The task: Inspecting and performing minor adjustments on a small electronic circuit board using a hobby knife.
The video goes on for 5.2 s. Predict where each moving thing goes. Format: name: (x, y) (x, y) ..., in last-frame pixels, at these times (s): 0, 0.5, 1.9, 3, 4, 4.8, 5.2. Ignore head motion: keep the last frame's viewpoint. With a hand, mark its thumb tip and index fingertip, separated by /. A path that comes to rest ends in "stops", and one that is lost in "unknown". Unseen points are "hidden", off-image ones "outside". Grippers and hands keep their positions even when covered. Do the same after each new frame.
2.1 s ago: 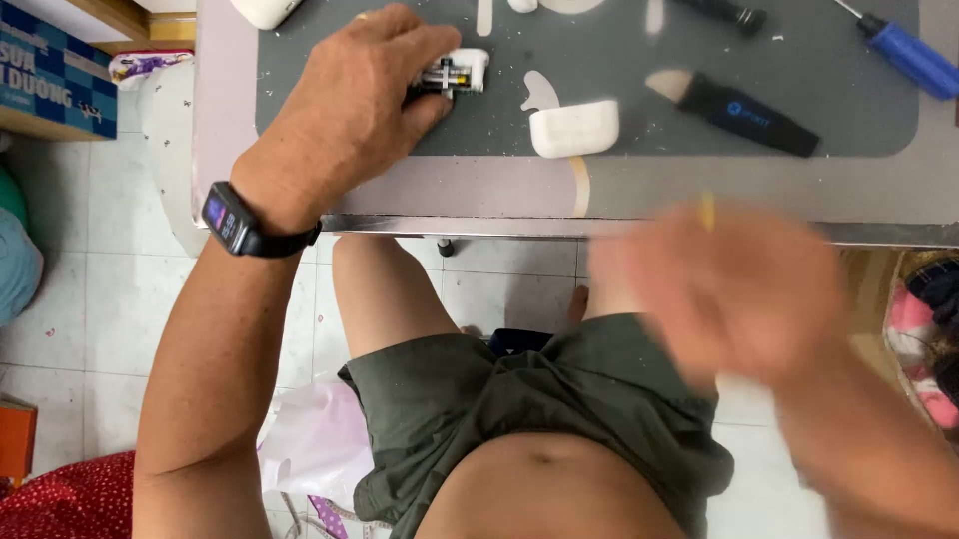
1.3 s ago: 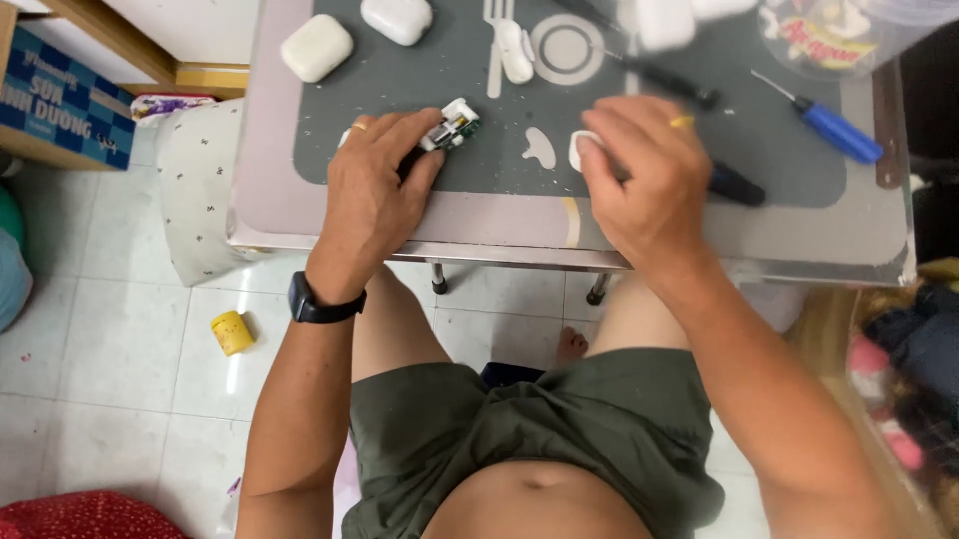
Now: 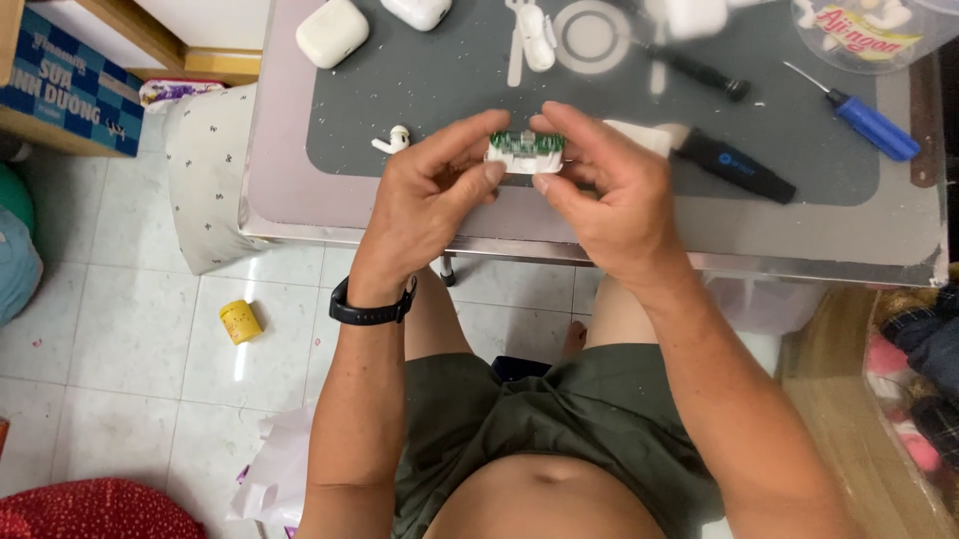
earbud case insert with green circuit board: (524, 151) (525, 161) (520, 157) (522, 165) (515, 170) (513, 148) (511, 156)
left hand: (496, 170)/(500, 116) (499, 176)/(508, 139) (488, 165)/(493, 124) (493, 180)/(490, 123) (511, 187)/(514, 137) (497, 155)/(508, 120) (484, 165)/(509, 133)
right hand: (537, 178)/(553, 104) (540, 175)/(554, 112) (539, 180)/(539, 125) (543, 174)/(539, 130) (574, 294)/(585, 277) (698, 413)/(659, 408) (811, 277)/(796, 331)

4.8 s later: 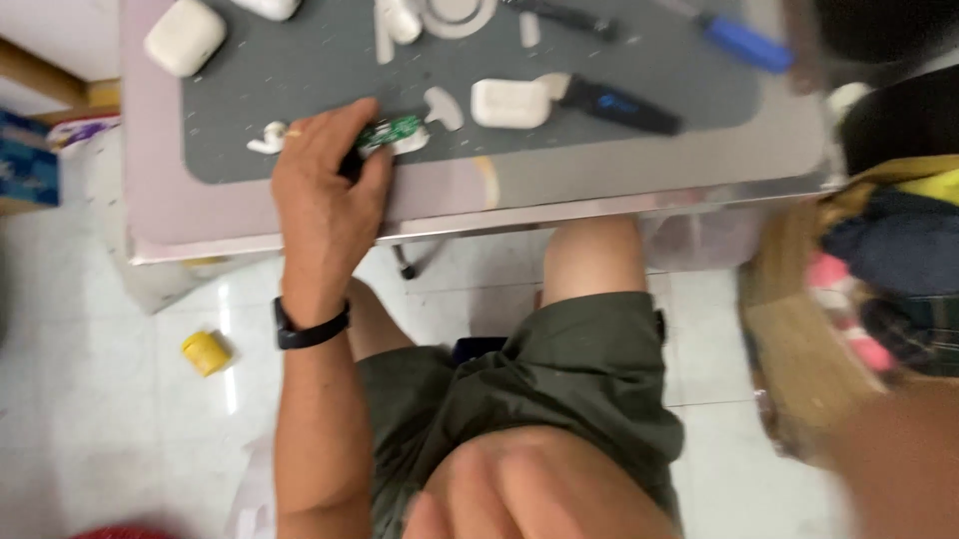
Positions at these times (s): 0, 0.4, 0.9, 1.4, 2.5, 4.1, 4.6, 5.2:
earbud case insert with green circuit board: (393, 136) (390, 145) (400, 155) (407, 156) (407, 154) (423, 150) (408, 149) (409, 152)
black precision screwdriver: (566, 16) (566, 16) (583, 6) (583, 67) (458, 105) (504, 75) (437, 88) (437, 91)
left hand: (379, 146)/(378, 108) (365, 159)/(380, 121) (384, 164)/(378, 118) (393, 164)/(394, 154) (406, 169)/(392, 136) (421, 157)/(394, 144) (399, 154)/(387, 147) (409, 166)/(386, 136)
right hand: (564, 379)/(536, 379) (680, 219)/(675, 275) (610, 24)/(616, 20) outside/(626, 7) (445, 76)/(461, 82) (490, 15)/(520, 28) (423, 72)/(400, 49) (401, 98)/(382, 64)

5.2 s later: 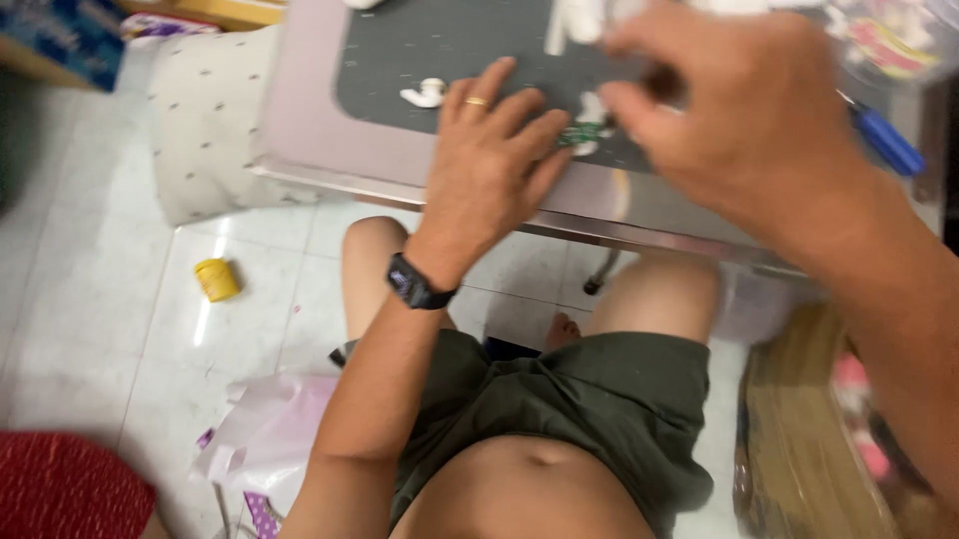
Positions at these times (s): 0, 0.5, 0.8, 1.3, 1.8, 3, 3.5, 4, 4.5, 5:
earbud case insert with green circuit board: (580, 136) (580, 135) (569, 135) (564, 136) (561, 137) (561, 134) (555, 131) (553, 131) (556, 134) (561, 133)
black precision screwdriver: (656, 85) (641, 94) (635, 89) (643, 76) (650, 85) (646, 68) (628, 65) (613, 102) (640, 77) (648, 78)
left hand: (571, 150)/(566, 115) (564, 153)/(565, 106) (553, 146)/(563, 99) (554, 145)/(554, 121) (554, 145)/(556, 126) (555, 144)/(554, 123) (536, 139)/(548, 92) (533, 141)/(551, 96) (550, 146)/(569, 108) (549, 143)/(557, 112)
right hand: (615, 82)/(615, 45) (648, 85)/(607, 42) (633, 84)/(588, 35) (629, 74)/(605, 44) (636, 72)/(622, 50) (653, 75)/(601, 46) (700, 62)/(665, 61) (715, 77)/(690, 104) (629, 84)/(618, 41) (648, 79)/(594, 34)

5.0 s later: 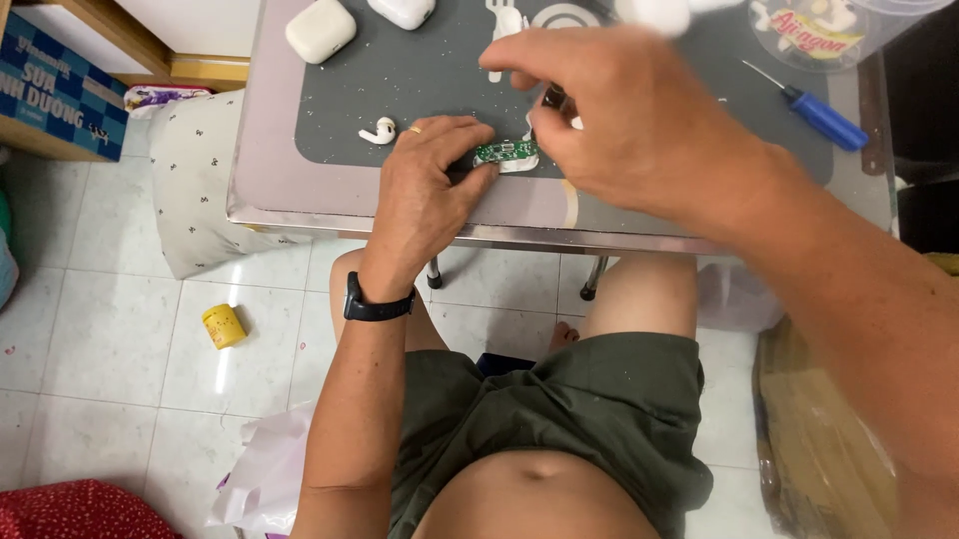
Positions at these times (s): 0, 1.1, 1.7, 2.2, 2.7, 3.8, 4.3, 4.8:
black precision screwdriver: (551, 100) (565, 106) (557, 101) (561, 95) (562, 101) hidden (630, 95) (548, 125)
left hand: (490, 165)/(493, 137) (503, 168)/(493, 144) (499, 168)/(491, 143) (499, 167)/(492, 143) (502, 167)/(494, 142) (555, 88)/(555, 99) (501, 185)/(482, 137) (493, 174)/(487, 148)
right hand: (551, 101)/(496, 69) (551, 101)/(521, 65) (538, 102)/(486, 63) (553, 101)/(503, 56) (581, 96)/(511, 34) unknown

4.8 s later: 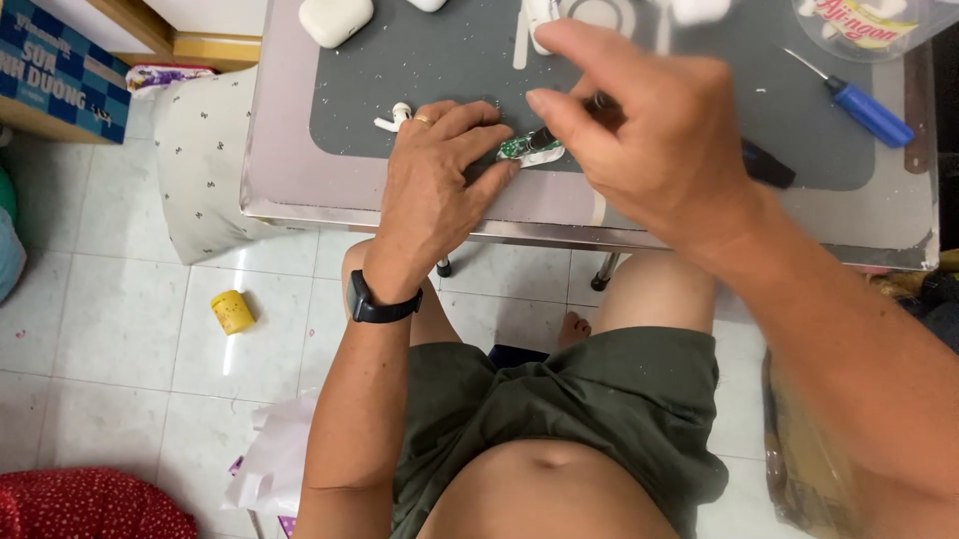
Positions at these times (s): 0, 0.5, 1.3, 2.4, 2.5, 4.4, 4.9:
earbud case insert with green circuit board: (530, 147) (532, 150) (529, 152) (506, 152) hidden (508, 150) (513, 151)
black precision screwdriver: (584, 112) (578, 112) (575, 110) (522, 96) (513, 101) (521, 95) (525, 98)
right hand: (545, 87)/(548, 46) (541, 86)/(544, 47) (534, 86)/(532, 49) (499, 76)/(498, 72) (504, 95)/(471, 60) (513, 79)/(516, 85) (517, 95)/(480, 62)

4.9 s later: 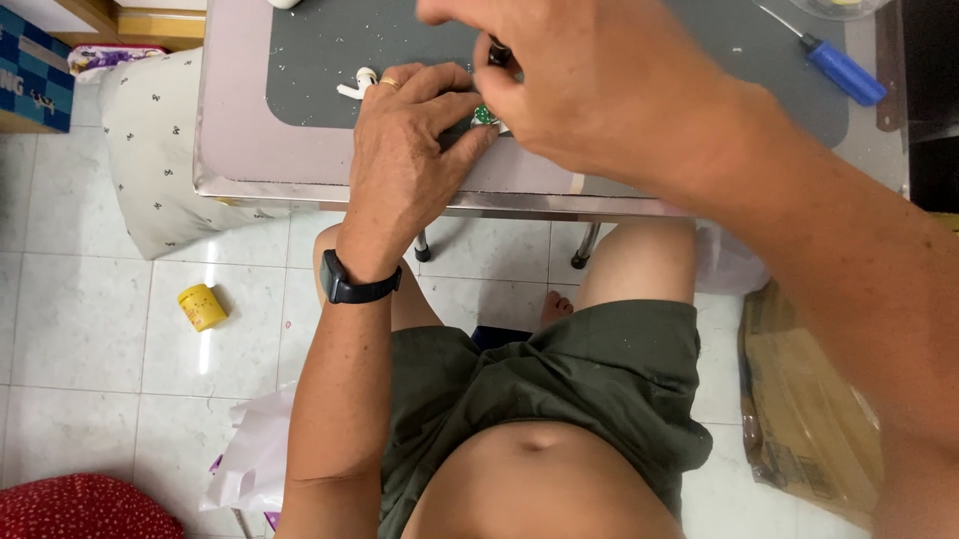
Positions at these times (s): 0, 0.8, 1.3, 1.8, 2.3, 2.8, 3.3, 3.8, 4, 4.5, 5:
earbud case insert with green circuit board: (489, 118) (488, 119) (490, 119) (491, 117) (490, 119) (487, 120) (514, 115) (506, 116) (502, 115) (493, 108) (497, 118)
black precision screwdriver: (499, 54) (490, 57) (500, 52) (506, 46) (500, 54) (490, 55) (495, 51) (512, 62) (523, 60) (501, 55) (492, 65)
left hand: (490, 128)/(492, 110) (487, 131)/(482, 113) (489, 132)/(482, 111) (489, 127)/(486, 110) (484, 129)/(489, 107) (489, 131)/(487, 104) (502, 132)/(490, 98) (495, 130)/(492, 109) (493, 131)/(491, 101) (470, 128)/(473, 107) (480, 132)/(480, 122)
right hand: (490, 51)/(449, 15) (497, 56)/(421, 9) (497, 54)/(438, 27) (493, 45)/(454, 24) (477, 47)/(455, 13) (489, 52)/(422, 9) (490, 3)/(503, 28) (503, 56)/(496, 6) (536, 75)/(479, 32) (486, 46)/(494, 50) (467, 62)/(501, 64)

